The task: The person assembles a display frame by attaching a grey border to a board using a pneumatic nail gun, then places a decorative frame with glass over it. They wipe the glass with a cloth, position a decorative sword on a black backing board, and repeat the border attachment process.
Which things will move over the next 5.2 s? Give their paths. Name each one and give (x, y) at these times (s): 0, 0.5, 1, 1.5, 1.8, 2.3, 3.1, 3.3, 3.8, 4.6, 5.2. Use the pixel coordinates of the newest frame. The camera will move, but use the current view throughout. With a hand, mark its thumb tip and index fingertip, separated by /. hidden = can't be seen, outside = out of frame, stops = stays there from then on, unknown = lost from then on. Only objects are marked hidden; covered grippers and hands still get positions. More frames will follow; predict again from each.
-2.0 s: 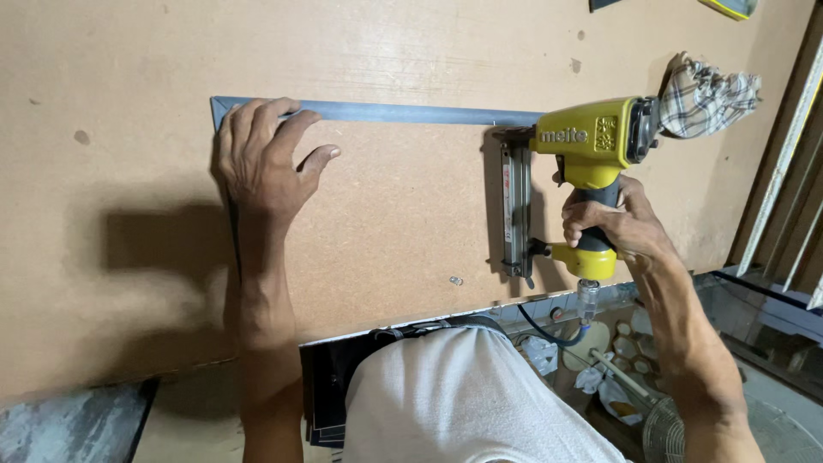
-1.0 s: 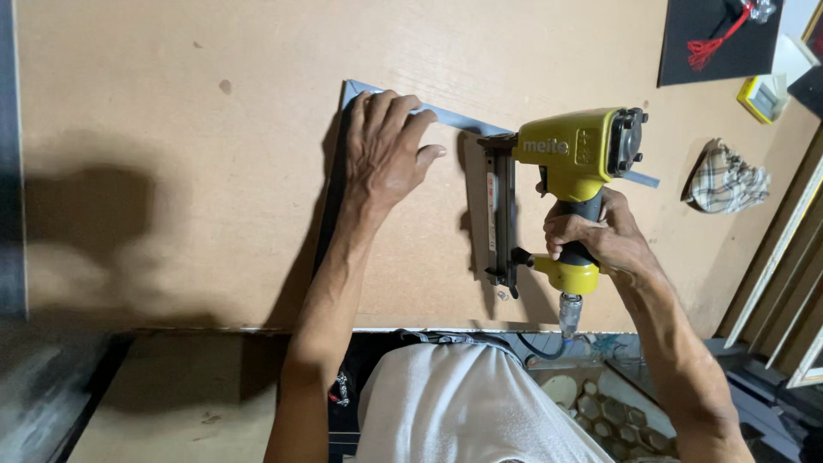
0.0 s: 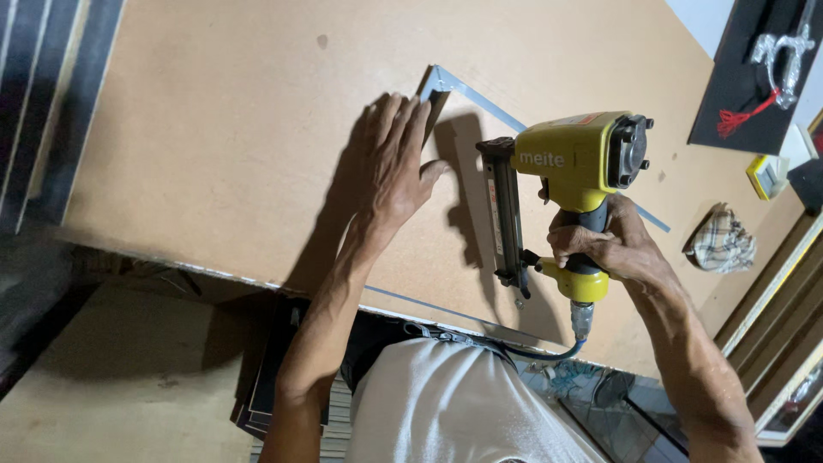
yellow pneumatic nail gun: (570, 195) (515, 181) (498, 218) (473, 247) (480, 259) (483, 318) (540, 354) (553, 376) (549, 378) (591, 400) (593, 403)
framed sword display with brown backing: (508, 231) (505, 229) (497, 232) (510, 219) (512, 222) (512, 212) (510, 216) (502, 223) (496, 218) (495, 226) (485, 224)
left hand: (444, 170)/(424, 109) (435, 170)/(433, 142) (415, 205)/(408, 186) (395, 234)/(389, 218) (396, 232)/(387, 214) (392, 249)/(398, 235) (418, 275)/(416, 248) (459, 299)/(469, 280) (471, 302)/(483, 285) (504, 324)/(520, 304) (522, 325)/(538, 313)
right hand: (559, 241)/(554, 212) (530, 221)/(519, 185) (518, 257)/(509, 217) (496, 274)/(494, 253) (505, 288)/(503, 264) (510, 352)/(499, 303) (532, 375)/(534, 352) (535, 396)/(538, 377) (527, 390)/(529, 376) (565, 417)/(566, 407) (562, 417)/(560, 412)

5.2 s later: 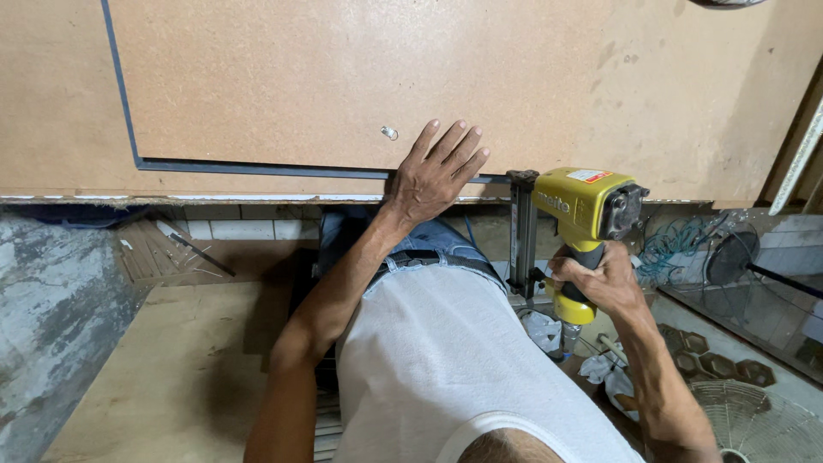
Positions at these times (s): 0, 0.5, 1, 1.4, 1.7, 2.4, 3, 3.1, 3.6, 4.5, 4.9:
yellow pneumatic nail gun: (576, 231) (613, 220) (676, 102) (650, 92) stops
framed sword display with brown backing: (360, 58) (365, 46) (375, 35) (382, 40) (439, 21) (590, 117) outside outside outside stops
left hand: (468, 172)/(484, 150) (467, 169)/(484, 149) (394, 109)/(365, 64) outside outside (378, 28)/(427, 46) outside outside (641, 126)/(643, 142) outside outside
right hand: (560, 267)/(558, 262) (595, 258)/(596, 238) (667, 118)/(690, 101) (556, 43)/(575, 41) (686, 66)/(668, 53) (628, 293)/(621, 298) outside outside outside outside unknown

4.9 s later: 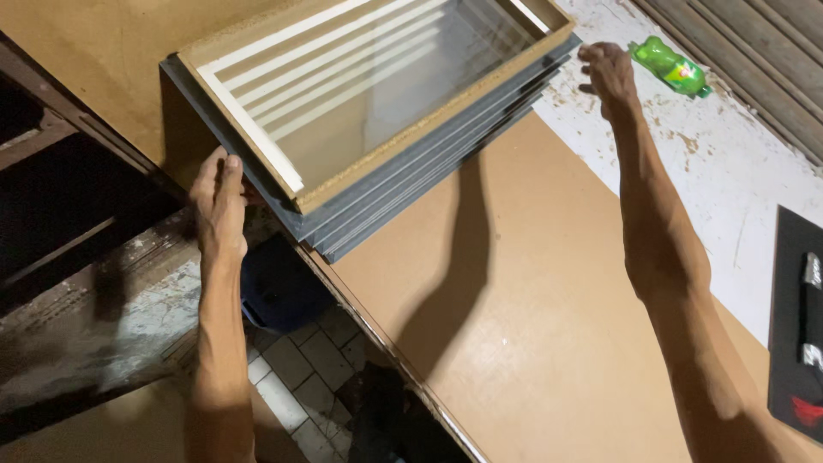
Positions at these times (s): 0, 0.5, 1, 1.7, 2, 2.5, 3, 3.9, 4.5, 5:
empty decorative frame with glass: (366, 84) (377, 116) (644, 447) (606, 415) (687, 430) (601, 415) (586, 430) (581, 431) (575, 422) (578, 425)
left hand: (234, 161)/(231, 144) (231, 180)/(234, 152) (478, 256)/(526, 281) (518, 292)/(514, 282) (554, 270)/(552, 249) (568, 255)/(538, 250) (533, 284)/(519, 273) (521, 286)/(509, 276) stops
right hand: (581, 43)/(581, 44) (672, 53)/(636, 91) outside outside outside outside outside outside (598, 452)/(642, 436) outside/(583, 460)

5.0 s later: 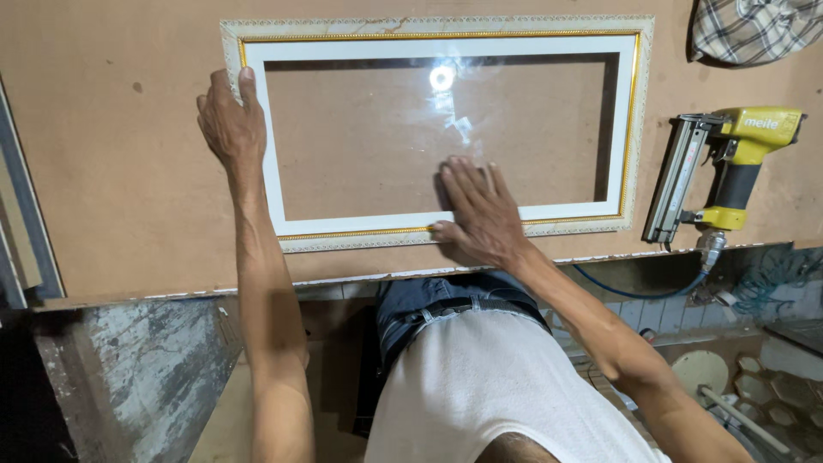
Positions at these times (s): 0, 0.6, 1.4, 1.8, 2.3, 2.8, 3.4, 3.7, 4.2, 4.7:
empty decorative frame with glass: (440, 134) (445, 133) (435, 132) (436, 134) (440, 113) (439, 142) (441, 135) stops
plaid cloth: (752, 30) (752, 30) (752, 30) (752, 30) (752, 30) (752, 30) (756, 8) (538, 136) (322, 134) (430, 112)
left hand: (246, 67)/(234, 73) (251, 67)/(238, 77) (243, 68)/(235, 81) (245, 70)/(234, 82) (161, 37)/(189, 44) (150, 246)/(197, 172) (215, 170)/(210, 155) (242, 114)/(240, 89) (260, 123)/(254, 103) (259, 122)/(258, 99)
right hand: (434, 227)/(449, 168) (380, 141)/(398, 62) (531, 304)/(520, 305) (535, 324)/(514, 318) (731, 66)/(691, 82) (657, 144)/(628, 132) outside (555, 156)/(548, 118) (360, 185)/(348, 121) (453, 159)/(451, 94)

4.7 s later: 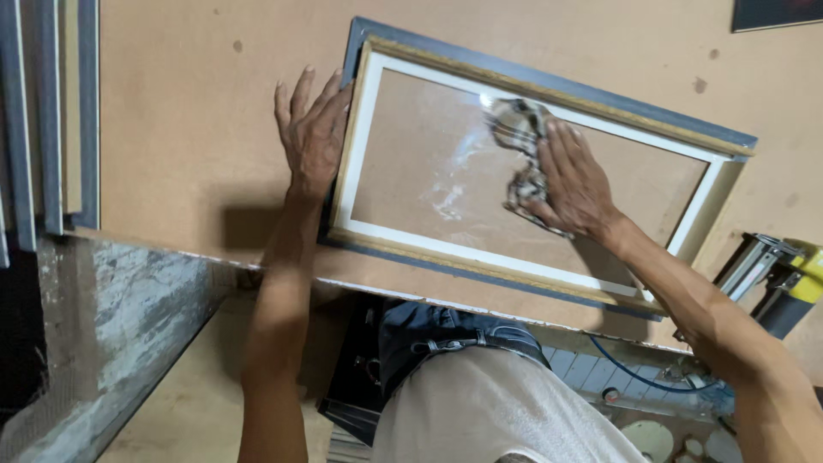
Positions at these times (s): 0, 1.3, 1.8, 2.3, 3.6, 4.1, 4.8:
plaid cloth: (527, 157) (397, 218) (526, 147) (400, 140) (547, 227) (590, 203) (582, 189)
left hand: (345, 104)/(352, 82) (354, 91)/(359, 65) (345, 101)/(351, 80) (331, 107)/(336, 88) (312, 116)/(309, 96) (325, 118)/(329, 102) (338, 97)/(345, 74)
right hand: (520, 198)/(541, 136) (426, 203)/(390, 189) (526, 172)/(557, 113) (376, 188)/(417, 134) (525, 249)/(583, 221) (578, 231)/(610, 166) (597, 232)/(614, 202)

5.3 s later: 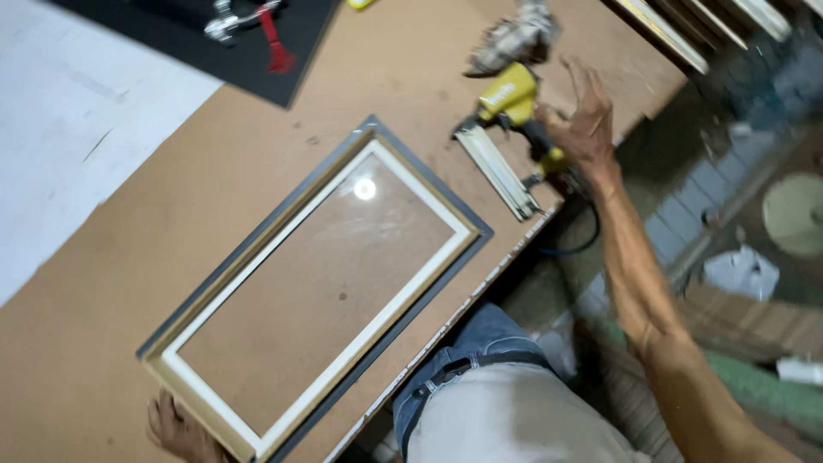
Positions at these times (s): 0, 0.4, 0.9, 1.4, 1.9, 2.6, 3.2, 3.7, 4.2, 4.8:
black board with decorative sword: (509, 447) (509, 447) (504, 445) (489, 442) (544, 440) (604, 265) (481, 230) (426, 218) (309, 230) (280, 228)
right hand: (541, 110)/(567, 63) (571, 417)/(573, 409) outside outside outside outside (650, 361)/(672, 345) (596, 344)/(626, 311) (489, 272)/(493, 260) (464, 147)/(463, 137)

